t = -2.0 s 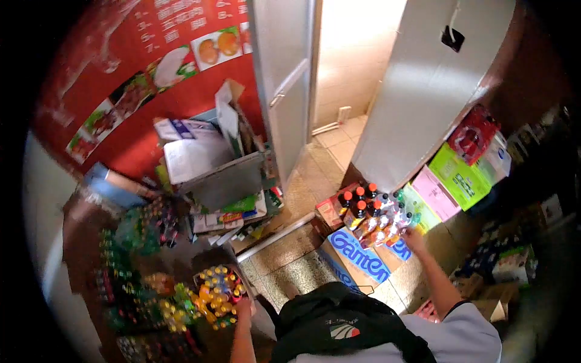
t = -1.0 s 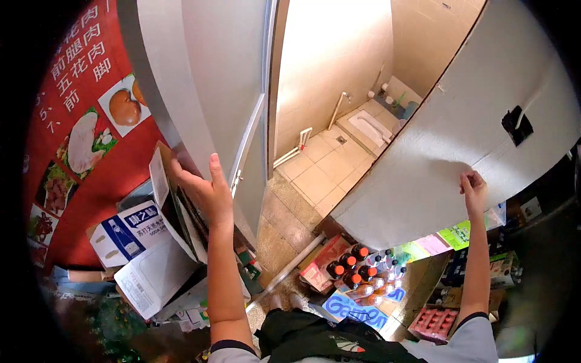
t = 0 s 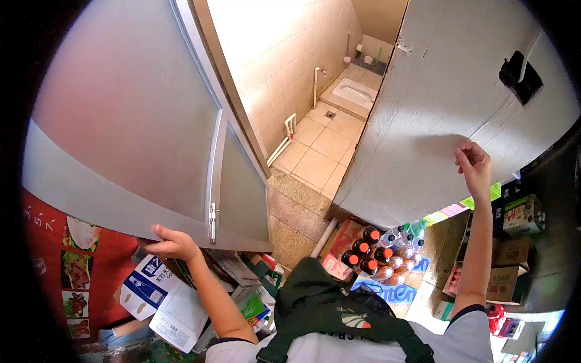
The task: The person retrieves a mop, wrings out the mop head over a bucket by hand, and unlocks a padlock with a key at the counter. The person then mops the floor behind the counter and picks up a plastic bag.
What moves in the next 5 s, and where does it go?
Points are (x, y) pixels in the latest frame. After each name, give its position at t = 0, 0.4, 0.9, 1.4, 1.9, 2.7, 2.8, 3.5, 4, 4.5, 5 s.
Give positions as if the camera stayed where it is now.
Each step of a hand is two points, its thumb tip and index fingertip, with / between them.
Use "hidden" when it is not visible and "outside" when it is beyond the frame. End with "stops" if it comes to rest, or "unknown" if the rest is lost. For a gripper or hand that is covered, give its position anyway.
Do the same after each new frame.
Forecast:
bamboo-handled mop with grey cloth head: hidden hidden (419, 74) (419, 74) (419, 74) (419, 74) (420, 74) (413, 58) (393, 59) (367, 86) (303, 90)
left hand: (155, 226)/(142, 234) (279, 123)/(273, 114) (292, 128)/(294, 122) (297, 137)/(298, 134) (350, 114)/(355, 113) (415, 84)/(412, 90) (420, 81)/(418, 89) (413, 77)/(413, 78) (395, 70)/(392, 69) (367, 100)/(366, 97) (317, 127)/(315, 129)
right hand: (458, 151)/(458, 151) (459, 150)/(460, 154) (485, 171)/(484, 177) (467, 178)/(469, 185) (436, 178)/(440, 186) (327, 145)/(330, 156) (311, 132)/(316, 141) (393, 87)/(398, 92) (374, 96)/(376, 96) (375, 70)/(374, 70) (289, 48)/(292, 49)

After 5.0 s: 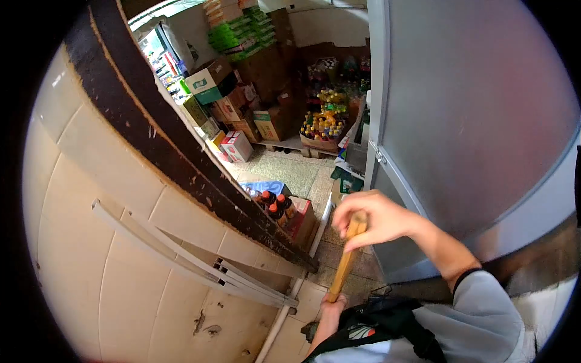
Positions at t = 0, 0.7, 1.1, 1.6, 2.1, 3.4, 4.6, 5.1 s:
bamboo-handled mop with grey cloth head: (338, 283) (296, 92) (310, 60) (275, 37) (273, 48) (213, 55) (149, 89) (157, 98)
left hand: (327, 294)/(328, 290) (310, 214)/(302, 208) (313, 178)/(309, 173) (281, 182)/(276, 182) (269, 192)/(263, 193) (248, 168)/(250, 169) (175, 119)/(173, 120) (170, 111)/(170, 112)
right hand: (350, 251)/(336, 223) (282, 116)/(295, 121) (309, 53)/(313, 60) (290, 29)/(294, 33) (293, 25)/(294, 26) (227, 39)/(231, 40) (157, 82)/(159, 81) (151, 83)/(153, 83)

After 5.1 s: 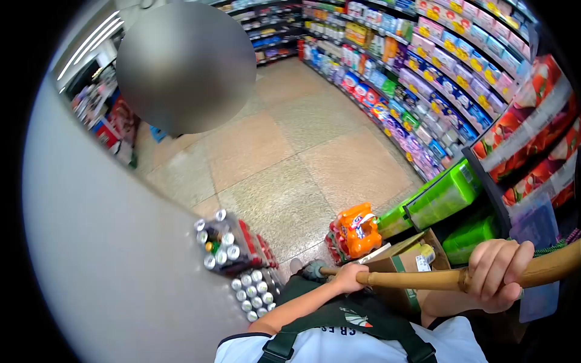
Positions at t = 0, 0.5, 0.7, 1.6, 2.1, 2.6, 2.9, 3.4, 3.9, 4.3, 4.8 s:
bamboo-handled mop with grey cloth head: (390, 280) (304, 140) (287, 108) (214, 77) (163, 88) (138, 112) (121, 128) (105, 137) (96, 143) (106, 155) (120, 170)
left hand: (367, 282)/(364, 277) (320, 183)/(319, 179) (304, 148)/(299, 145) (221, 92)/(222, 94) (168, 102)/(167, 105) (139, 117)/(140, 119) (120, 135)/(119, 138) (105, 141)/(106, 142) (97, 144)/(96, 143) (104, 160)/(103, 160) (111, 185)/(111, 193)
right hand: (514, 294)/(508, 278) (311, 45)/(328, 45) (309, 31)/(318, 30) (215, 53)/(215, 49) (160, 77)/(159, 75) (138, 99)/(143, 98) (130, 105)/(132, 106) (105, 130)/(107, 130) (95, 137)/(97, 137) (105, 156)/(107, 155) (119, 175)/(120, 174)

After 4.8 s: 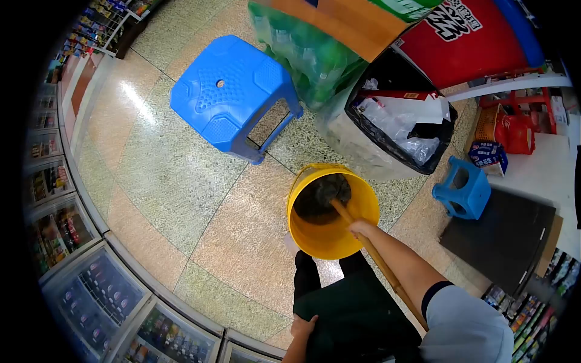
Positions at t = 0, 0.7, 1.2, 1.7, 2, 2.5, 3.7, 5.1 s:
bamboo-handled mop with grey cloth head: (365, 240) (378, 280) (354, 243) (389, 290) (408, 340) (419, 351) (406, 326) (417, 359)
left hand: (317, 317)/(295, 316) (315, 324)/(292, 319) (309, 315)/(290, 312) (332, 292)/(327, 289) (370, 293)/(390, 288) (398, 313)/(405, 315) (326, 270)/(339, 282) (347, 254)/(359, 239)
right hand: (347, 229)/(351, 231) (372, 287)/(371, 286) (328, 226)/(334, 227) (374, 294)/(379, 292) outside (411, 333)/(402, 344) (414, 344)/(410, 348) (449, 342)/(392, 359)

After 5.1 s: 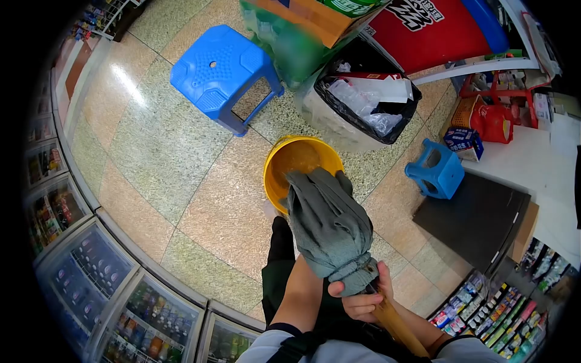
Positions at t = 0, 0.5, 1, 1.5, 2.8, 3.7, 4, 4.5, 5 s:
bamboo-handled mop with grey cloth head: (368, 292) (366, 255) (365, 264) (351, 257) (371, 273) (360, 237) (368, 250) (378, 283) (371, 280)
left hand: (306, 197)/(318, 187) (294, 169)/(303, 168) (299, 169)/(311, 166) (304, 166)/(301, 161) (312, 179)/(324, 175) (305, 180)/(297, 181) (303, 182)/(315, 178) (331, 185)/(344, 183) (318, 171)/(325, 172)
right hand: (385, 260)/(334, 271) (356, 258)/(371, 230) (384, 258)/(357, 260) (342, 261)/(346, 259) (393, 271)/(357, 274) (354, 241)/(357, 241) (378, 249)/(367, 250) (408, 297)/(384, 309) (371, 301)/(372, 297)

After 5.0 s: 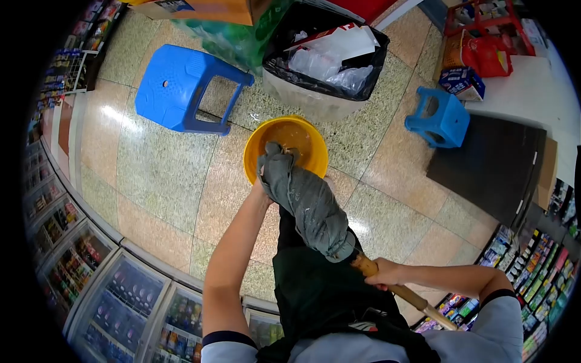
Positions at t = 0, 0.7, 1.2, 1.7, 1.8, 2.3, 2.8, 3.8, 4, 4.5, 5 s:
bamboo-handled mop with grey cloth head: (358, 260) (337, 241) (360, 242) (340, 268) (346, 269) (355, 265) (341, 219) (367, 253) (365, 257) (350, 217) (346, 209)
left hand: (276, 151)/(286, 150) (272, 149)/(271, 151) (272, 143)/(281, 140) (291, 179)/(298, 172) (282, 165)/(290, 159) (292, 157)/(292, 145) (275, 154)/(269, 151) (257, 156)/(268, 154) (277, 156)/(281, 156) (274, 154)/(268, 150) (266, 158)/(262, 156)
right hand: (365, 283)/(367, 279) (342, 256)/(341, 248) (365, 264)/(376, 251) (380, 295)/(345, 308) (391, 297)/(362, 309) (368, 296)/(368, 292) (344, 240)/(346, 234) (383, 302)/(387, 297) (375, 302)/(379, 297) (354, 242)/(355, 239) (350, 231)/(351, 226)

